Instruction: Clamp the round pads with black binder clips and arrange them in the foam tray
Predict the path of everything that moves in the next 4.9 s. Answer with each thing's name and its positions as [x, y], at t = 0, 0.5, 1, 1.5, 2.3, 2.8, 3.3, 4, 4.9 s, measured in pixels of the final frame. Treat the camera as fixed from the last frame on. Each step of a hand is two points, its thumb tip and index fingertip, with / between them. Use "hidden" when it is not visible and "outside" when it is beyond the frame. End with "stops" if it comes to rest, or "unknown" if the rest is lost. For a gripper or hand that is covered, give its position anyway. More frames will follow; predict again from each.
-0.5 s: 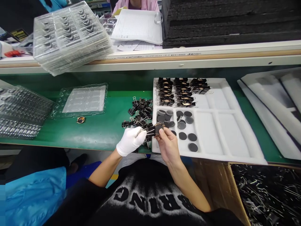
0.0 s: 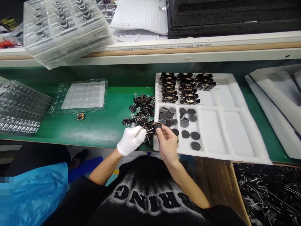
gold watch case with round pads: [158, 128] [173, 127] [161, 130] [147, 139] [154, 136] [156, 139] [158, 135] [159, 135] [167, 139]
black binder clip: [151, 129] [171, 133] [161, 136] hidden hidden [163, 139] [166, 136] [167, 137] [169, 141]
black binder clip: [126, 122] [126, 122] [127, 122] [136, 134] [145, 134] [147, 142] [150, 138] [152, 135] [161, 140]
left hand: [144, 129]/[141, 139] [126, 118]/[127, 123] [127, 124]/[124, 122] [136, 126]/[134, 137] [139, 133]/[132, 141] [142, 138]/[131, 142] [144, 136]/[133, 142] [146, 139]/[142, 138] [156, 135]/[146, 150]
right hand: [157, 128]/[156, 126] [176, 122]/[171, 124] [161, 128]/[160, 130] [144, 140]/[141, 138] [152, 138]/[149, 136] [152, 143]/[151, 142] [153, 140]/[153, 141] [159, 138]/[155, 136] [170, 139]/[162, 138]

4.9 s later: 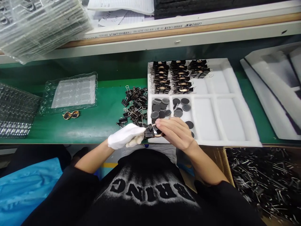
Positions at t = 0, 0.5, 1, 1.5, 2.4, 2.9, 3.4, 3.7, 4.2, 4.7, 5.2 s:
gold watch case with round pads: [158, 131] [157, 132] [157, 131] [159, 127] [159, 126] [164, 124] [164, 123] [163, 123] [161, 122] [163, 123] [165, 123]
black binder clip: [160, 132] [161, 134] [167, 130] [168, 125] [168, 124] [173, 122] [172, 122] [170, 122] [168, 122] [170, 122] [173, 122]
black binder clip: [149, 132] [151, 134] [150, 134] [152, 131] [152, 130] [155, 127] [155, 125] [155, 124] [153, 124] [156, 124] [158, 124]
left hand: [147, 127]/[138, 143] [149, 134]/[143, 146] [151, 141]/[145, 143] [150, 137]/[143, 143] [150, 133]/[146, 140] [153, 131]/[152, 136] [153, 130]/[149, 135] [154, 128]/[148, 133] [154, 128]/[143, 134] [157, 129]/[145, 135] [159, 126]/[144, 133]
right hand: [161, 131]/[152, 131] [166, 138]/[160, 143] [163, 140]/[174, 112] [159, 130]/[164, 122] [158, 129]/[165, 122] [162, 125]/[170, 119] [160, 124]/[165, 121] [160, 124]/[164, 121] [159, 124]/[164, 122] [161, 125]/[165, 121] [172, 126]/[168, 114]

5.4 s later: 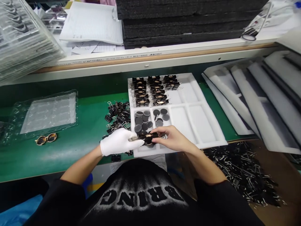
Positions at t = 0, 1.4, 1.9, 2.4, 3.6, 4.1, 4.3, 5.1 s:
gold watch case with round pads: [149, 137] [179, 92] [173, 94] stops
black binder clip: [155, 136] [183, 91] [176, 92] stops
black binder clip: [142, 137] [176, 92] [169, 95] stops
gold watch case: [52, 137] [52, 137] [52, 137] [83, 133] [96, 134] [112, 126] [125, 120] [124, 105]
gold watch case: [41, 140] [41, 140] [58, 136] [72, 133] [86, 125] stops
dark round pad: [162, 135] [162, 135] [162, 135] hidden [135, 129] [116, 126] [125, 120] [124, 105]
left hand: [142, 141]/[128, 146] [96, 126]/[99, 124] [65, 141]/[38, 139] [88, 135]/[82, 130] [102, 134]/[96, 127] [119, 129]/[114, 116] [130, 121]/[129, 109] [112, 109]/[99, 117]
right hand: [151, 140]/[148, 135] [177, 94]/[182, 88] unknown

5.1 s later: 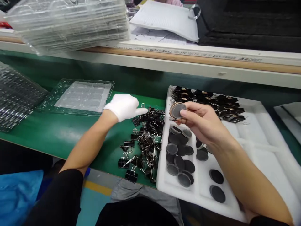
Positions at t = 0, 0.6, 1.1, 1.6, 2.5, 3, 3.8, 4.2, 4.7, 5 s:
gold watch case: [177, 112] [179, 116] [173, 128] [173, 133] [192, 119] [186, 113] [184, 117] [179, 115] [192, 112] [190, 113]
dark round pad: [179, 111] [181, 116] [173, 128] [173, 132] [190, 119] [187, 113] [185, 118] [181, 116] [192, 112] [189, 115]
black binder clip: hidden [134, 120] [168, 117] [170, 119] [181, 117] [193, 105] [200, 112] [194, 111] [207, 108] [202, 111]
black binder clip: hidden hidden hidden hidden hidden [146, 114] [173, 113] [170, 112] [179, 117] [178, 116]
left hand: [147, 111]/[129, 114] [131, 116]/[125, 117] [163, 111]/[142, 120] [166, 123]/[144, 120] [167, 111]/[151, 124] [147, 113]/[136, 117] [170, 110]/[149, 122] [168, 118]/[148, 119] [170, 120]/[153, 122] [168, 119]/[151, 121]
right hand: [177, 111]/[175, 111] [179, 115]/[177, 117] [172, 128]/[165, 125] [172, 133]/[169, 131] [184, 118]/[182, 116] [186, 113]/[184, 105] [182, 113]/[177, 111] [178, 112]/[175, 110] [187, 109]/[185, 105] [182, 110]/[180, 106]

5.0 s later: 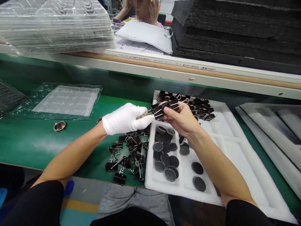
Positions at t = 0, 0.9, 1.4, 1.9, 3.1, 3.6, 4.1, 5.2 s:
gold watch case: [166, 109] [161, 112] [170, 114] [221, 120] [213, 118] [210, 121] stops
gold watch case: [101, 120] [101, 120] [101, 120] [101, 120] [101, 120] [101, 120] [102, 122] [153, 110]
dark round pad: [166, 110] [161, 114] [170, 116] [220, 121] [213, 120] [210, 123] stops
dark round pad: [197, 168] [197, 168] [197, 168] [197, 168] [197, 168] [197, 168] [201, 174] [157, 107]
black binder clip: [174, 105] [170, 113] [180, 113] [226, 121] [217, 120] [215, 122] stops
black binder clip: [158, 112] [154, 114] [163, 116] [212, 120] [207, 119] [205, 122] stops
left hand: [151, 118]/[137, 120] [155, 110]/[146, 119] [154, 119]/[154, 108] [126, 111]/[130, 108] [122, 115]/[126, 113] [65, 116]/[58, 110] [109, 124]/[107, 114] [158, 103]/[161, 107]
right hand: [161, 108]/[162, 106] [159, 118]/[157, 113] [166, 119]/[167, 116] [212, 121]/[212, 119] [205, 120]/[206, 116] unknown

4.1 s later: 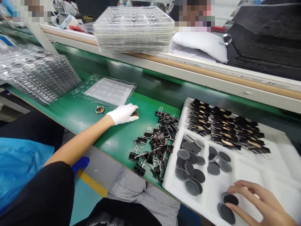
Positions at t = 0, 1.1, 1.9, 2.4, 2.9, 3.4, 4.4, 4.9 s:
gold watch case: [134, 114] [195, 114] [195, 113] [202, 113] [198, 118] [197, 117] [204, 132] [212, 112]
dark round pad: [230, 200] [196, 112] [196, 118] [197, 116] [193, 117] [194, 117] [197, 133] [206, 111]
black binder clip: hidden hidden hidden hidden hidden [160, 113] [192, 122] [198, 110]
left hand: [137, 117]/[137, 108] [201, 109]/[202, 114] [195, 110]/[191, 117] [207, 114]/[200, 120] [197, 107]/[190, 111] [163, 108]/[155, 110] [192, 126]/[170, 120] [191, 112]/[172, 113]
right hand: [228, 204]/[228, 195] [206, 119]/[202, 118] [202, 119]/[200, 124] [194, 119]/[197, 121] [198, 115]/[197, 110] [196, 115]/[193, 115] [202, 133]/[194, 129] [210, 110]/[204, 109]

